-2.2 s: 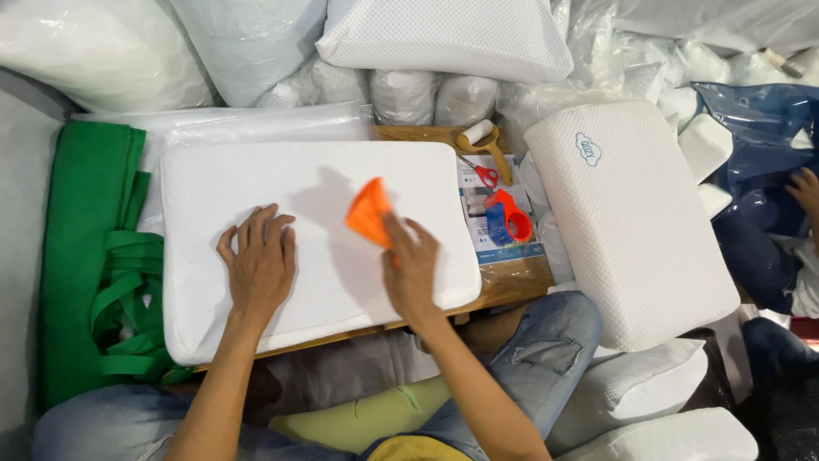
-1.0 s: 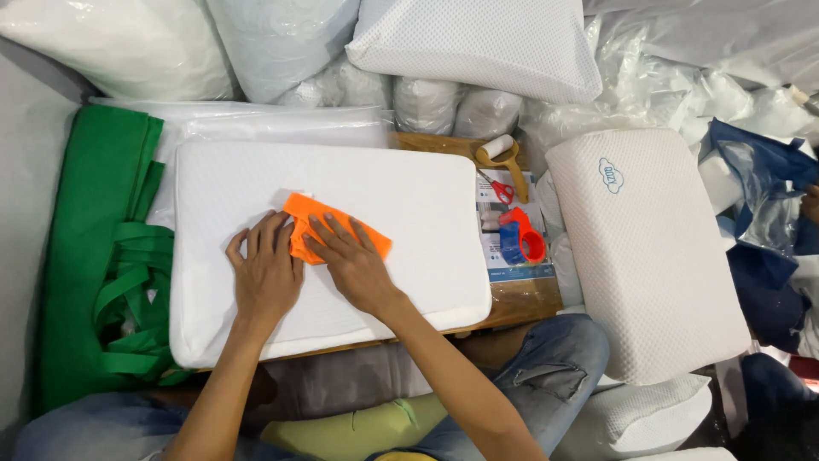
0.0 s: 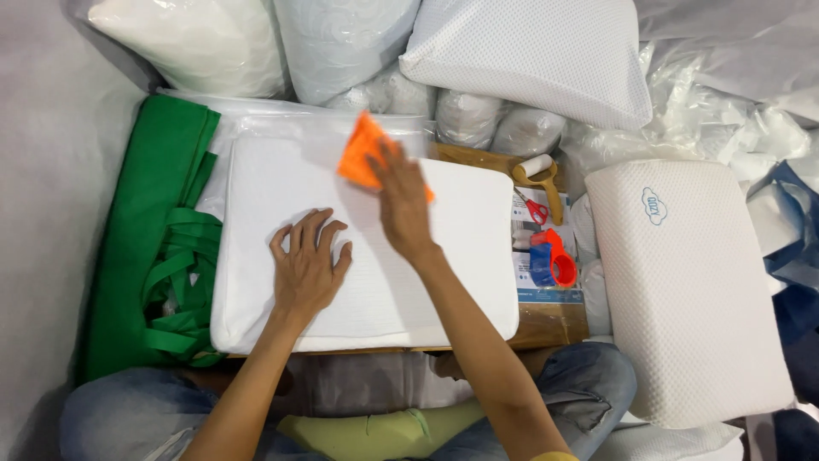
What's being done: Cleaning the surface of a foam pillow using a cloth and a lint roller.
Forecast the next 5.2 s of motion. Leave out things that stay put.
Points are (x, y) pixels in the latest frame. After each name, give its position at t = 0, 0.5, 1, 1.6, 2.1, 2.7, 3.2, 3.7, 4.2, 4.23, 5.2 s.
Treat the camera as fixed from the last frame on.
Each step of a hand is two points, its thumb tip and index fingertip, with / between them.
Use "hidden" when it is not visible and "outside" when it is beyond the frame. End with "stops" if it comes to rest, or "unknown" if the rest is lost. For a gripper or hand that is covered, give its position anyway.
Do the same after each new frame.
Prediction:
white contoured foam pillow: (365, 250) (363, 245) (368, 247) (363, 246) (380, 257) (373, 251) (366, 272) (355, 262) (355, 274) (357, 273) (362, 255)
orange cloth: (375, 156) (454, 161) (544, 187) (411, 171) (232, 218) (501, 259) (214, 299) (497, 260) (201, 377) (192, 379) (241, 161)
left hand: (346, 243)/(341, 229) (348, 243)/(342, 228) (345, 242)/(340, 227) (195, 218)/(233, 229) (137, 229)/(223, 230) (193, 225)/(207, 228) (121, 217)/(193, 226) (180, 229)/(206, 250) (157, 224)/(203, 252) (159, 225)/(201, 253) (256, 331)/(201, 324)
right hand: (383, 183)/(367, 157) (457, 180)/(447, 158) (553, 196)/(561, 173) (395, 178)/(394, 153) (249, 219)/(245, 192) (481, 259)/(491, 239) (226, 329)/(208, 307) (491, 284)/(497, 267) (211, 392)/(189, 377) (231, 383)/(210, 367) (243, 182)/(221, 179)

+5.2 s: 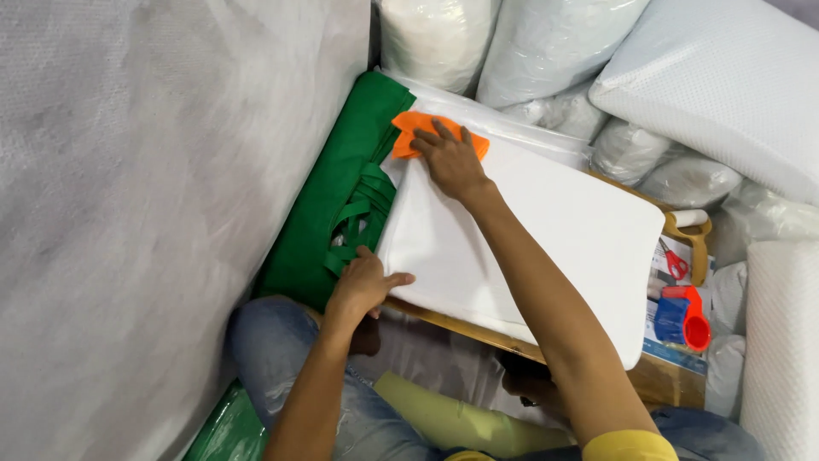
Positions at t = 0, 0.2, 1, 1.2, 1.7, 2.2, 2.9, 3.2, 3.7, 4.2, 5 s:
white contoured foam pillow: (522, 243) (522, 244) (543, 262) (543, 262) (536, 258) (544, 272) (555, 297) (544, 274) (523, 249) (550, 257) (533, 253)
orange cloth: (435, 136) (416, 193) (505, 332) (585, 369) (688, 388) (665, 350) (733, 363) (694, 315) (691, 296) (588, 326) (713, 376)
left hand: (418, 278)/(366, 260) (411, 272)/(371, 255) (404, 283)/(388, 231) (402, 287)/(388, 235) (420, 288)/(379, 239) (448, 233)/(414, 216) (387, 219)/(398, 218) (441, 235)/(427, 209) (407, 216)/(404, 196) (529, 275)/(535, 266) (506, 273)/(522, 270)
right hand: (431, 154)/(412, 147) (406, 210)/(391, 204) (491, 353)/(482, 341) (564, 380)/(557, 369) (682, 395)/(687, 379) (632, 335)/(651, 330) (686, 337)/(683, 337) (659, 304)/(658, 302) (656, 300)/(698, 303) (569, 330)/(564, 306) (706, 369)/(720, 363)

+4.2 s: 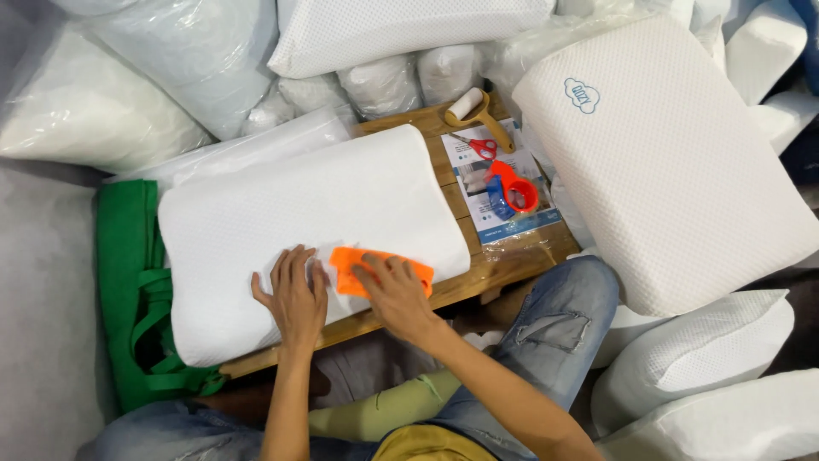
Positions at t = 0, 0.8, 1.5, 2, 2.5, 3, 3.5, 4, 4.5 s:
orange cloth: (377, 273) (501, 234) (435, 136) (435, 121) stops
lint roller with yellow handle: (470, 111) (470, 111) (470, 111) (476, 98) (421, 171) (448, 224) (230, 294) (341, 256) (450, 196)
left hand: (314, 264)/(312, 253) (303, 273)/(311, 262) (302, 275)/(310, 262) (304, 275)/(308, 260) (305, 272)/(311, 264) (302, 271)/(307, 262) (142, 338)/(134, 330) (194, 321)/(168, 323) (159, 276)/(180, 273)
right hand: (376, 283)/(356, 268) (508, 228)/(523, 212) (441, 123)/(454, 109) (492, 133)/(498, 122) (463, 174)/(450, 159) (475, 218)/(474, 204) (257, 290)/(253, 278) (365, 253)/(361, 237) (477, 193)/(483, 181)

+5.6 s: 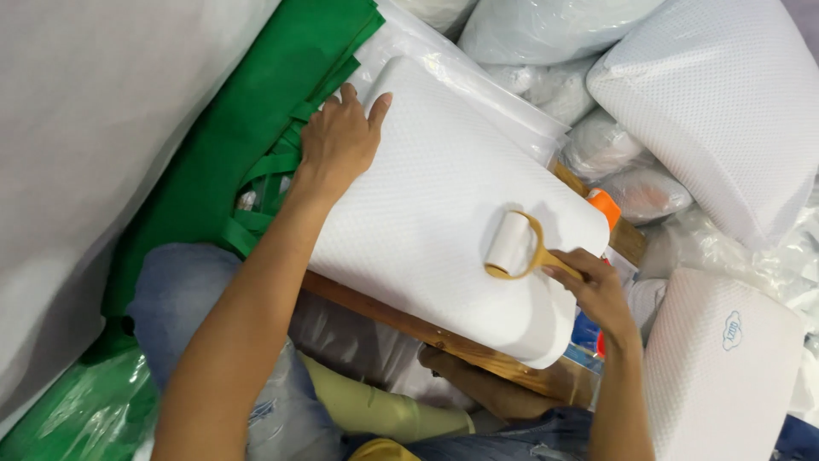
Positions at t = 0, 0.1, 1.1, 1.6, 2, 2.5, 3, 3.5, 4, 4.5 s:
white contoured foam pillow: (450, 218) (452, 212) (449, 218) (452, 212) (459, 221) (465, 221) (465, 223) (470, 233) (518, 210) (499, 224)
lint roller with yellow handle: (521, 246) (569, 281) (411, 86) (587, 217) (596, 214) (424, 61) (603, 225) (615, 269) (726, 313) (719, 340)
left hand: (385, 97)/(348, 100) (393, 118)/(357, 105) (370, 98)/(351, 119) (397, 129)/(352, 115) (393, 129)/(349, 113) (387, 125)/(349, 112) (394, 123)/(353, 115) (374, 144)/(333, 147) (374, 173)/(383, 140) (337, 140)/(356, 150)
right hand: (547, 269)/(546, 253) (597, 303)/(598, 278) (439, 110)/(442, 91) (617, 235)/(610, 219) (628, 226)/(617, 221) (448, 77)/(440, 77) (631, 244)/(628, 234) (597, 276)/(591, 282) (686, 311)/(675, 315) (655, 336)/(665, 344)

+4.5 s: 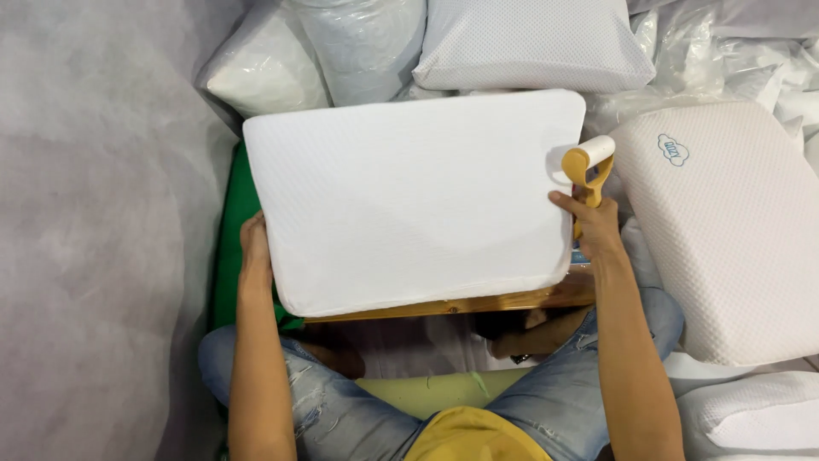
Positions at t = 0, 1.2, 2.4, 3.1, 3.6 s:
white contoured foam pillow: (412, 201) (412, 226) stops
lint roller with yellow handle: (589, 164) (542, 271) (415, 278) (549, 254) (343, 243)
left hand: (273, 215)/(286, 214) (309, 228)/(292, 232) (309, 232)/(292, 233) (311, 233)/(295, 230) (280, 221)/(294, 232)
right hand: (547, 193)/(567, 195) (565, 285)/(571, 266) (436, 285)/(433, 270) (578, 266)/(578, 251) (369, 248)/(362, 232)

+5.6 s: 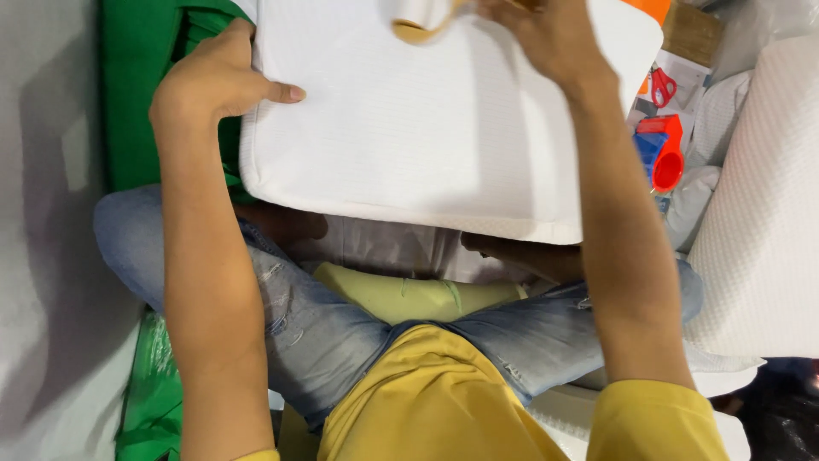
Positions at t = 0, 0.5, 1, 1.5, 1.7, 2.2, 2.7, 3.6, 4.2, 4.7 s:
white contoured foam pillow: (442, 96) (443, 94) (433, 90) (437, 86) (440, 78) (465, 88) (476, 89) (464, 92) stops
lint roller with yellow handle: (429, 18) (686, 50) (628, 28) (563, 3) outside (713, 61) (629, 99) (618, 260) (316, 209) (555, 244)
left hand: (301, 98)/(256, 47) (305, 97)/(256, 24) (303, 94)/(252, 33) (302, 92)/(243, 17) (307, 91)/(240, 8) (348, 94)/outside (533, 220)/(555, 156) (324, 89)/(300, 42) (315, 116)/(295, 64) (314, 116)/(300, 66)
right hand: (484, 6)/outside (720, 65)/(734, 34) unknown

